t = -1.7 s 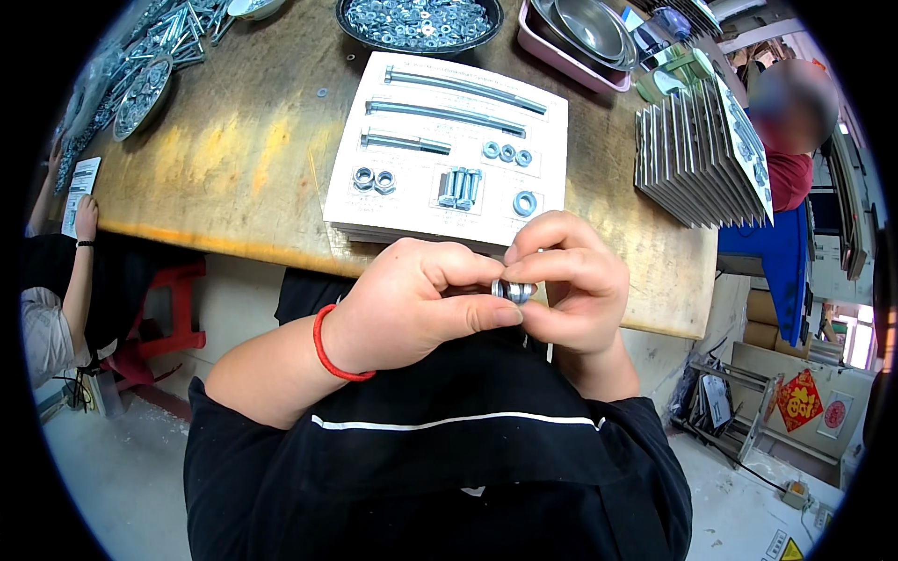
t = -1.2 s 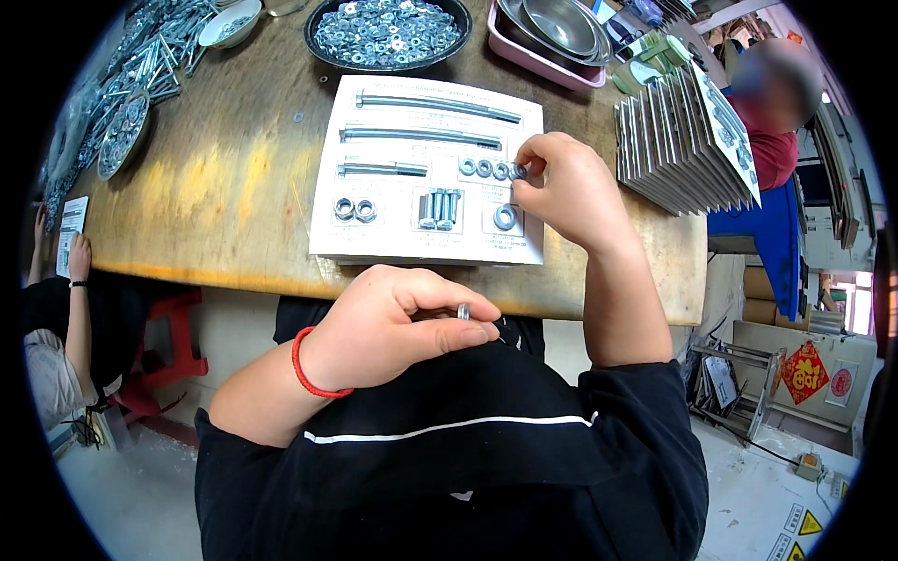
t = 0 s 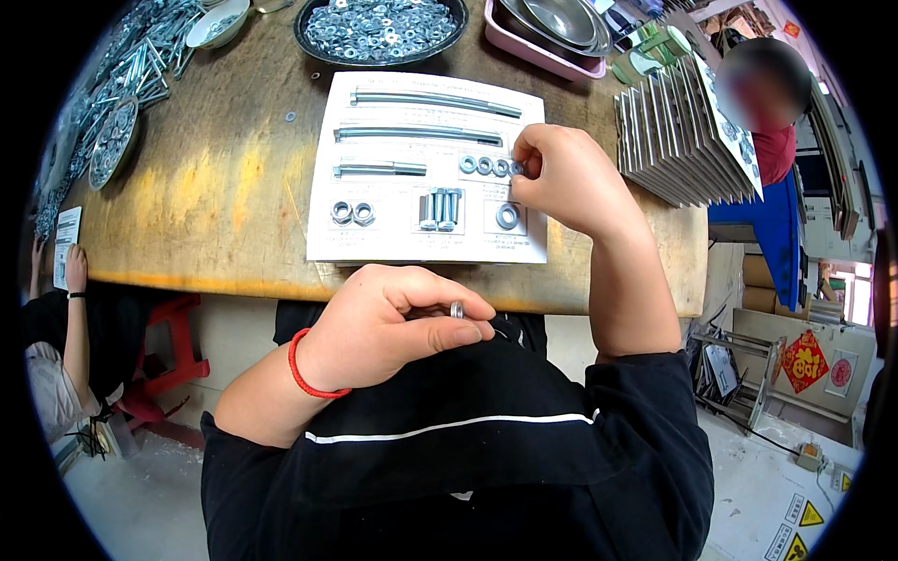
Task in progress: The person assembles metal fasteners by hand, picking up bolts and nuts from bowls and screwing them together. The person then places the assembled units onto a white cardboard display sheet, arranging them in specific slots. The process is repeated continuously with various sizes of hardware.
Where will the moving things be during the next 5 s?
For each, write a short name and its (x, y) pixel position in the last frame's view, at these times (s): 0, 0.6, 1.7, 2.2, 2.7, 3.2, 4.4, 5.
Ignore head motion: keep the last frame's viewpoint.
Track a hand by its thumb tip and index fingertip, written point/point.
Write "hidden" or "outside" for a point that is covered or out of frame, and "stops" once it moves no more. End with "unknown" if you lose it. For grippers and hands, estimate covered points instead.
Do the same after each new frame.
handful of metal washers: (456, 310) (453, 311) (421, 297) hidden hidden hidden hidden (248, 162)
left hand: (467, 336)/(487, 317) (474, 333)/(484, 317) (437, 320)/(449, 310) (258, 114)/(258, 155) (323, 44)/(308, 33) (307, 124)/(303, 123) (230, 94)/(249, 90) (245, 132)/(277, 111)
right hand: (528, 180)/(530, 161) (511, 176)/(507, 152) (493, 170)/(483, 136) (569, 202)/(570, 199) (582, 162)/(586, 160) (417, 30)/(382, 18) (366, 6)/(369, 8) (260, 168)/(236, 158)

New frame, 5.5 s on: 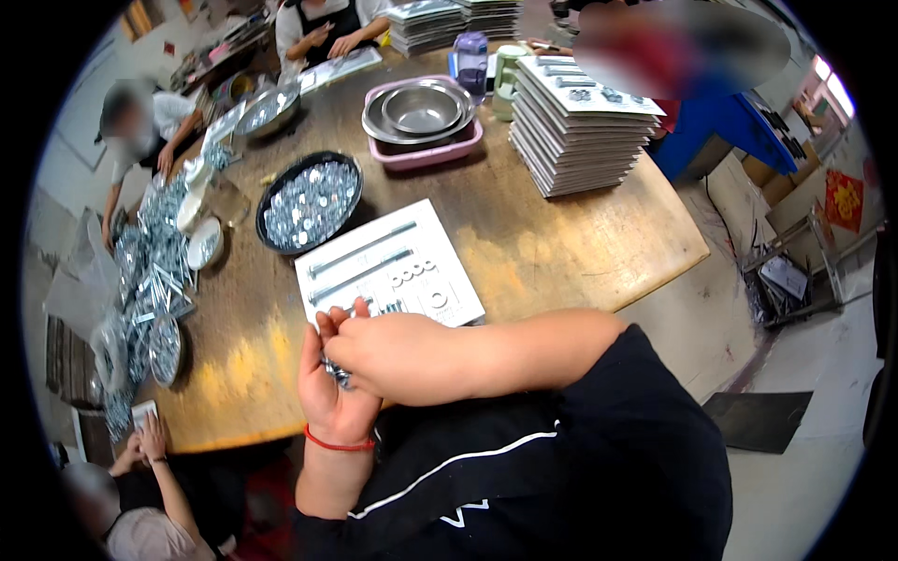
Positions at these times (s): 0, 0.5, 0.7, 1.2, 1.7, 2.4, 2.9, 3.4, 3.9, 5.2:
handful of metal washers: (337, 370) (385, 395) (384, 398) (377, 399) (381, 402) (375, 403) (378, 403) (383, 395) (391, 407) hidden
left hand: (308, 325)/(323, 314) (347, 358)/(373, 335) (345, 360)/(368, 344) (340, 361)/(364, 335) (344, 359)/(376, 329) (339, 361)/(359, 340) (342, 356)/(371, 330) (344, 356)/(377, 327) (344, 353)/(400, 328) (246, 458)/(264, 454)
right hand: (364, 376)/(355, 362) (413, 396)/(394, 376) (410, 399)/(401, 389) (398, 402)/(388, 386) (397, 403)/(380, 397) (402, 402)/(376, 393) (384, 388)/(373, 384) (397, 399)/(377, 386) (411, 408)/(374, 399) (299, 308)/(271, 303)

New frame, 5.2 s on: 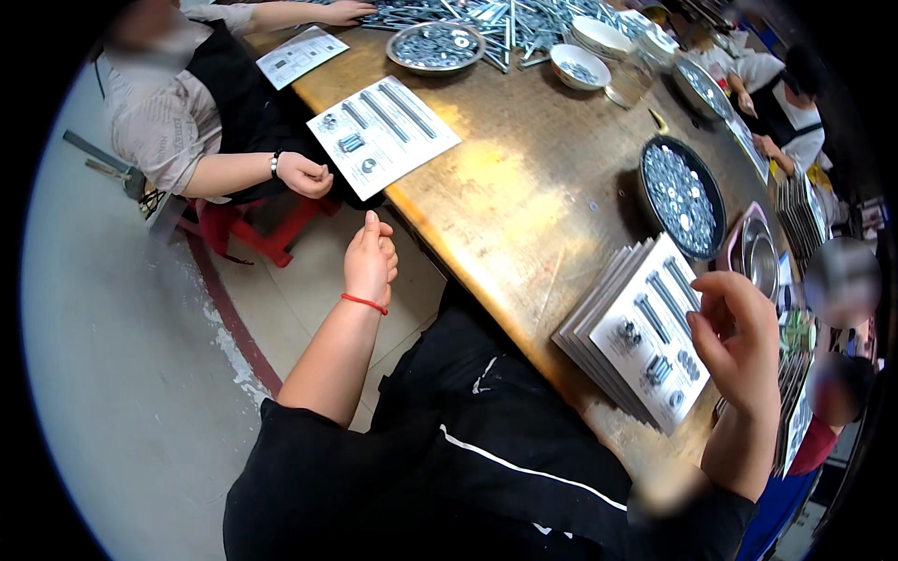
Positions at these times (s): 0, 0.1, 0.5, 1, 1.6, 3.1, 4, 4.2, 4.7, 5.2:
white hardware display card: (383, 136) (383, 136) (359, 116) (420, 178) (472, 214) (700, 331) (659, 330) (658, 319) stops
handful of metal washers: hidden hidden hidden hidden hidden hidden hidden hidden (595, 412) (572, 446)
left hand: (369, 213)/(388, 233) (363, 197)/(379, 211) (369, 191)/(379, 199) (406, 265)/(417, 268) (438, 278)/(450, 290) (648, 231)/(644, 244) (619, 201)/(603, 220) (648, 191)/(643, 225) (650, 359)/(669, 383) (618, 394)/(627, 424)
right hand: (697, 319)/(701, 289) (683, 279)/(682, 250) (574, 171)/(571, 157) (477, 155)/(485, 135) (468, 169)/(486, 166) (718, 390)/(714, 387) (682, 389)/(679, 390) (705, 412)/(703, 409) (609, 489)/(637, 483) (568, 457)/(582, 447)

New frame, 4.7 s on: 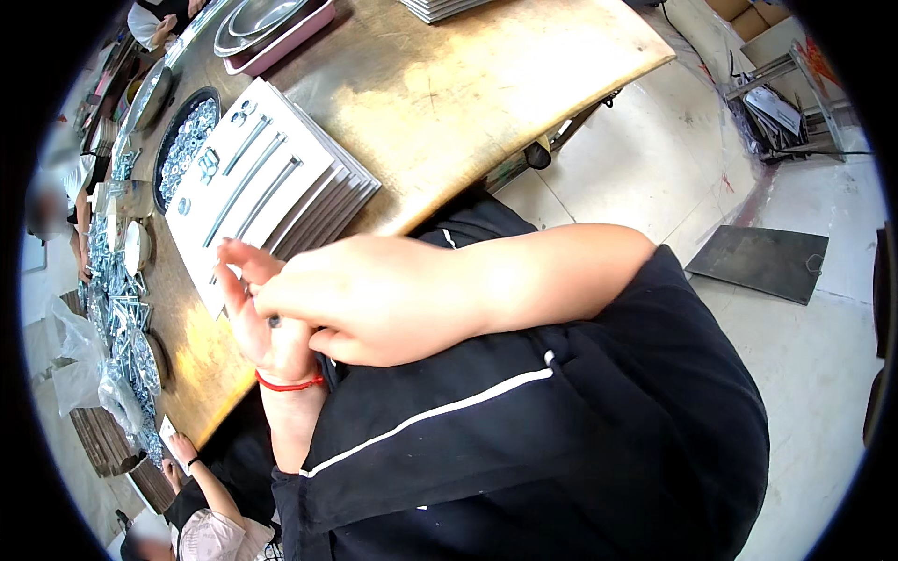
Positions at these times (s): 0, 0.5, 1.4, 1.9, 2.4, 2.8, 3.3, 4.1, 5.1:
handful of metal washers: (274, 321) (334, 325) (344, 297) (297, 260) (292, 290) (285, 293) (256, 305) (210, 330) (234, 319)
small stack of washers: hidden hidden hidden hidden hidden hidden (258, 290) (205, 217) (192, 240)
left hand: (216, 271)/(219, 252) (270, 280)/(311, 251) (294, 248)/(336, 224) (279, 269)/(317, 233) (295, 286)/(321, 271) (286, 294)/(307, 274) (260, 310)/(274, 281) (203, 330)/(216, 302) (235, 322)/(241, 292)
right hand: (312, 338)/(276, 320) (349, 329)/(334, 313) (365, 303)/(341, 287) (314, 262)/(289, 251) (308, 286)/(288, 276) (305, 279)/(273, 274) (269, 291)/(232, 291) (205, 227)/(205, 212) (247, 304)/(213, 305)

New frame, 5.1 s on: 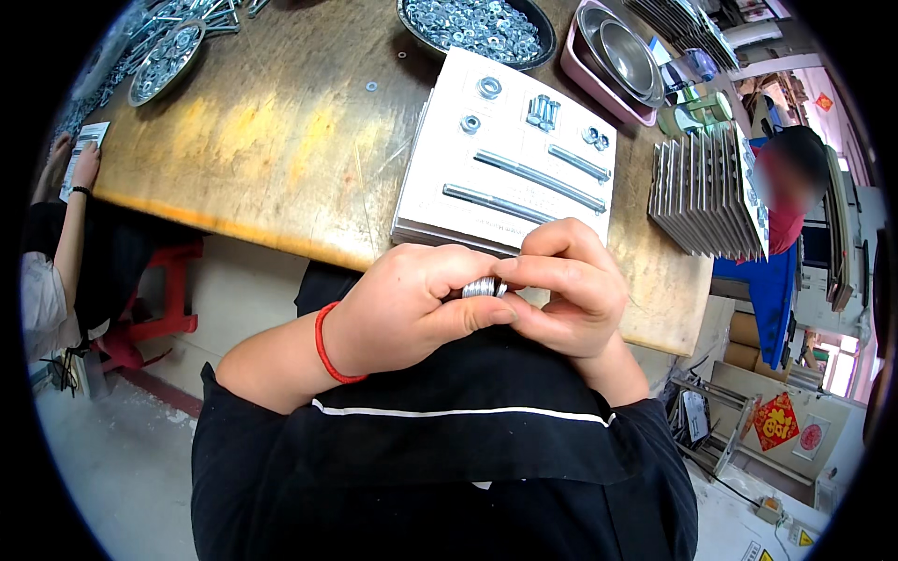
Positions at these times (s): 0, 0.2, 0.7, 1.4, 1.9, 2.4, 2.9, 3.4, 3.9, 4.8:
handful of metal washers: (481, 289) (484, 296) (444, 278) (426, 257) (478, 288) (490, 307) (458, 295) (435, 279) (431, 272) (488, 240)
small stack of washers: (501, 288) (504, 299) (514, 139) (492, 127) stops
small stack of washers: hidden hidden hidden hidden hidden (506, 309) (528, 138) (511, 135) (507, 132) (501, 130)
left hand: (508, 313)/(512, 282) (510, 326)/(515, 297) (470, 300)/(490, 282) (455, 277)/(473, 253) (507, 319)/(509, 290) (522, 342)/(513, 320) (486, 329)/(506, 301) (469, 308)/(487, 283) (464, 299)/(482, 277) (484, 254)/(498, 248)
right hand: (502, 294)/(503, 268) (492, 315)/(502, 284) (519, 154)/(522, 136) (505, 141)/(510, 120) (489, 299)/(496, 270) (493, 337)/(503, 294) (534, 149)/(532, 131) (520, 147)/(523, 127) (516, 144)/(519, 124) (505, 254)/(509, 226)

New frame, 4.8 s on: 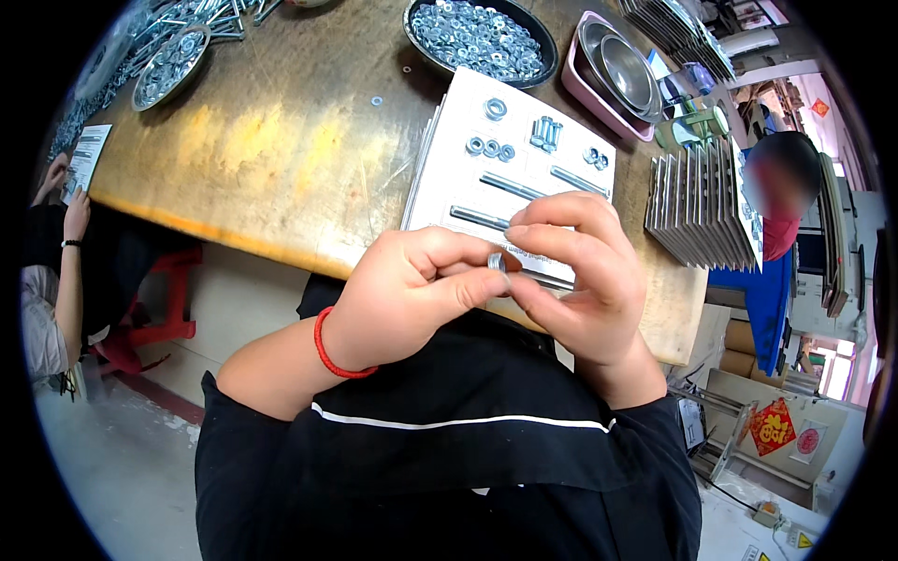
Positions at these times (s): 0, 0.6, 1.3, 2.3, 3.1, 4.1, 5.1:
white hardware display card: (86, 161) (86, 161) (86, 161) (86, 161) (86, 161) (86, 161) (155, 181)
handful of metal washers: (497, 262) (502, 268) (368, 172) (479, 213) (523, 289) (524, 159) hidden
left hand: (493, 276)/(505, 269) (499, 294)/(504, 269) (372, 183)/(383, 166) (475, 231)/(496, 217) (523, 312)/(523, 285) (482, 286)/(481, 264) (138, 222)/(150, 211)
right hand: (512, 275)/(517, 251) (509, 283)/(511, 253) (480, 66)/(481, 60) (498, 213)/(487, 199) (522, 300)/(533, 278) (537, 171)/(535, 155) (196, 153)/(212, 135)

